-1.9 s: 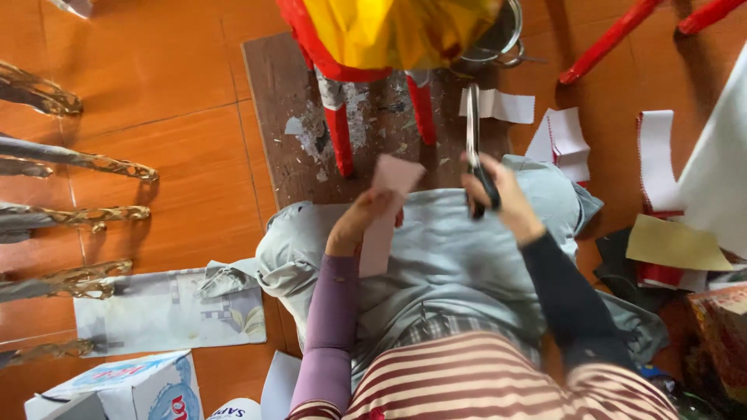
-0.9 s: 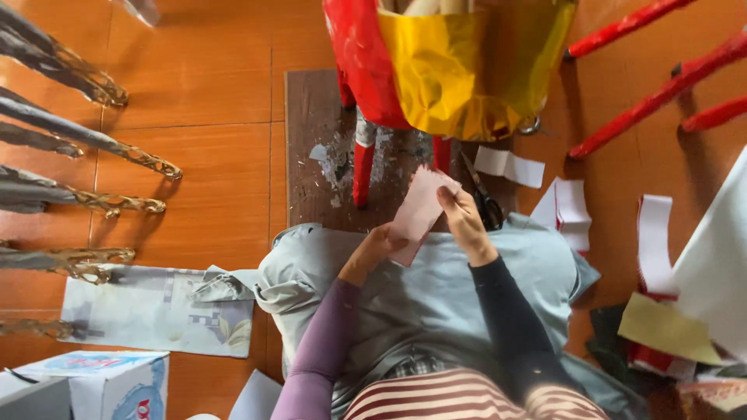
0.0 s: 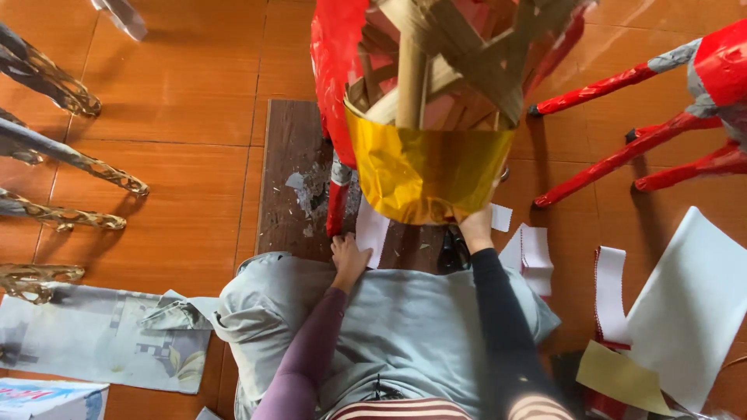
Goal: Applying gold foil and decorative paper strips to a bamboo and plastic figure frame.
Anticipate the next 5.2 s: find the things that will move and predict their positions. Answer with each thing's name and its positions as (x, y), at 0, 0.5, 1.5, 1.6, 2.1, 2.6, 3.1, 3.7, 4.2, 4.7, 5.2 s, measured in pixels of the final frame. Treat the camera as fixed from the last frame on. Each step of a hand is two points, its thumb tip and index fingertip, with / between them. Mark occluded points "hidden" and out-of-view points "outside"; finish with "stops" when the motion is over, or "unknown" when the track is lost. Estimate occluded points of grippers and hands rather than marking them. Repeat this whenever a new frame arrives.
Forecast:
thin glue brush: hidden (474, 206) (377, 232) (378, 244) (401, 258) (379, 196) (482, 212) (551, 272) stops
stack of long zigzag-edged paper strips: (372, 231) (379, 206) stops
long red-and-white paper strip: hidden (368, 219) (370, 215) (370, 215) (371, 210) (370, 212) (365, 224) (401, 250) (389, 168) (425, 115) (422, 100)
left hand: (371, 249)/(353, 231) (366, 241)/(369, 235) (374, 241)/(379, 240) (371, 236)/(378, 235) (365, 231)/(375, 228) (367, 230)/(375, 229) (366, 240)/(372, 226) (376, 257)/(383, 228) (392, 223)/(408, 190) (323, 97)/(376, 72) (327, 86)/(371, 40)
right hand: (453, 198)/(464, 186) (471, 207)/(465, 204) (406, 255)/(396, 241) (412, 273)/(402, 259) (422, 287)/(416, 275) (392, 214)/(391, 211) (475, 226)/(478, 217) (434, 212)/(393, 216) (457, 172)/(410, 131) (523, 129)/(470, 87) (412, 121)/(489, 67)

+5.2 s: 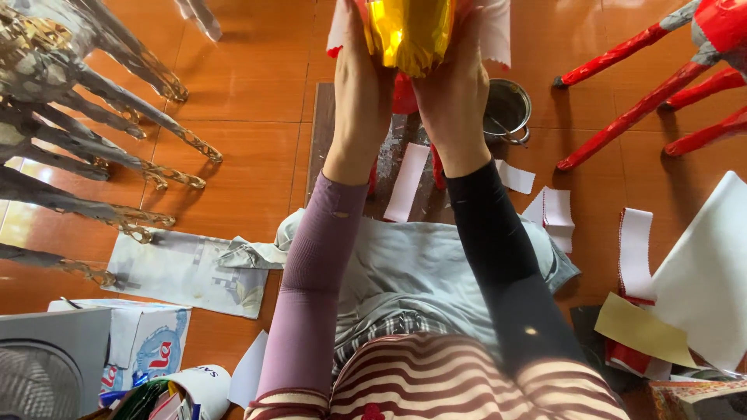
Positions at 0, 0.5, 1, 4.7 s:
long red-and-white paper strip: (418, 33) (421, 21) (435, 11) hidden
left hand: (348, 16)/outside (407, 16)/outside (412, 16)/outside unknown
right hand: (413, 53)/(468, 6) (426, 53)/outside (454, 26)/(447, 11) unknown

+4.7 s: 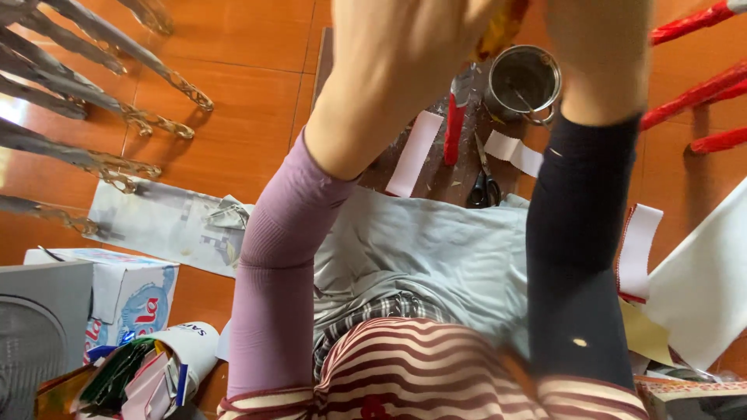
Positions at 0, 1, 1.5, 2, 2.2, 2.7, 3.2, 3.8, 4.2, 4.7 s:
red paper-covered bamboo horse with gold foil muzzle: (484, 41) (453, 13) (380, 57) (389, 57) (388, 54) (366, 59) stops
thin glue brush: (529, 107) (529, 107) (529, 107) (529, 107) (529, 107) (529, 107) (533, 102) (538, 95) (511, 105) (428, 129)

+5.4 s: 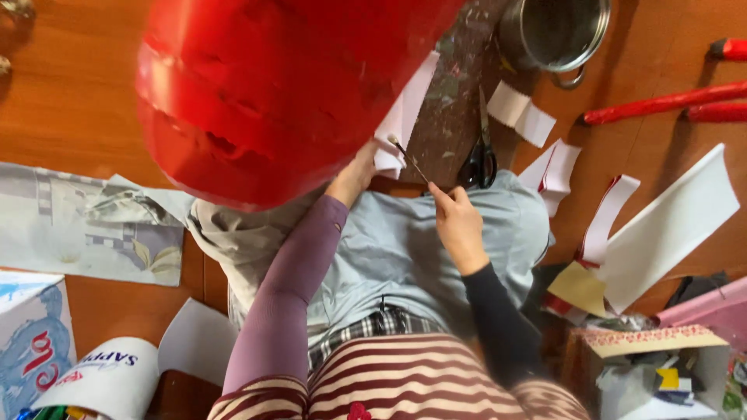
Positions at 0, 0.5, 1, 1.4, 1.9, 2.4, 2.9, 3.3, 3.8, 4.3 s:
thin glue brush: (414, 167) (435, 187) (403, 90) (477, 69) (569, 42) stops
long red-and-white paper strip: (389, 131) (387, 109) (375, 100) (377, 108) (378, 132) (406, 182) outside outside outside outside
left hand: (380, 138)/(387, 135) (373, 127)/(386, 123) (370, 142)/(380, 138) (373, 141)/(384, 137) (362, 144)/(376, 141) (395, 182)/(400, 169) outside outside outside outside
right hand: (437, 199)/(430, 181) (447, 221)/(442, 202) (402, 129)/(400, 101) (488, 96)/(493, 78) (412, 175)/(410, 158) (422, 179)/(424, 145) outside outside outside outside

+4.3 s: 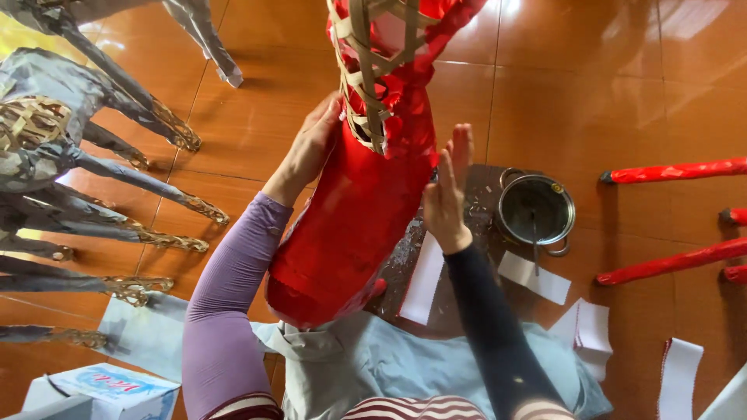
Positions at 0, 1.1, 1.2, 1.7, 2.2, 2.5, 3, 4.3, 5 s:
red paper-covered bamboo horse with gold foil muzzle: (356, 210) (356, 210) (356, 210) (356, 210) (356, 210) (356, 210) (356, 210) (355, 192) (320, 258)
left hand: (342, 106)/(356, 98) (182, 209)/(213, 196) (207, 238)/(235, 237) (418, 336)/(418, 333) (425, 313)/(418, 303) (415, 310)/(414, 295) (414, 312)/(403, 298) (409, 302)/(398, 285) (406, 298)/(404, 290)
right hand: (436, 172)/(448, 142) (391, 322)/(396, 324) (386, 328)/(395, 329) (397, 322)/(397, 316) (400, 317)/(400, 315) (398, 325)/(400, 325) (396, 359)/(409, 355) (411, 209)/(426, 167) (494, 281)/(498, 274)

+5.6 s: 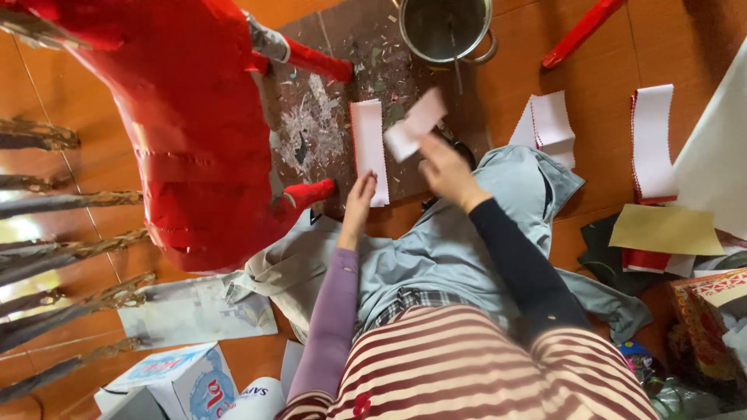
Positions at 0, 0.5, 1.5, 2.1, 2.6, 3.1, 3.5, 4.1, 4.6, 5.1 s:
thin glue brush: (455, 61) (452, 53) (391, 144) (352, 207) (385, 231) (368, 191) (363, 171) (384, 198) (451, 129) (443, 114)
short creased zigzag-edged paper strip: (416, 124) (371, 182) (349, 189) (359, 196) (354, 183) (354, 181) (357, 183) (349, 177) (349, 193) (344, 245)
left hand: (371, 181)/(373, 174) (364, 178)/(369, 172) (368, 197)/(371, 189) (380, 192)/(382, 191) (369, 183)/(378, 175) (373, 185)/(381, 176) (372, 187)/(382, 179) (358, 177)/(366, 168) (343, 175)/(358, 161) (347, 181)/(367, 173)
right hand: (425, 163)/(422, 138) (433, 102)/(434, 96) (430, 159)/(421, 159) (400, 212)/(387, 200) (422, 242)/(417, 232) (411, 206)/(398, 186) (398, 194)/(384, 173) (415, 212)/(410, 201) (474, 158)/(474, 154) (382, 223)/(367, 224)

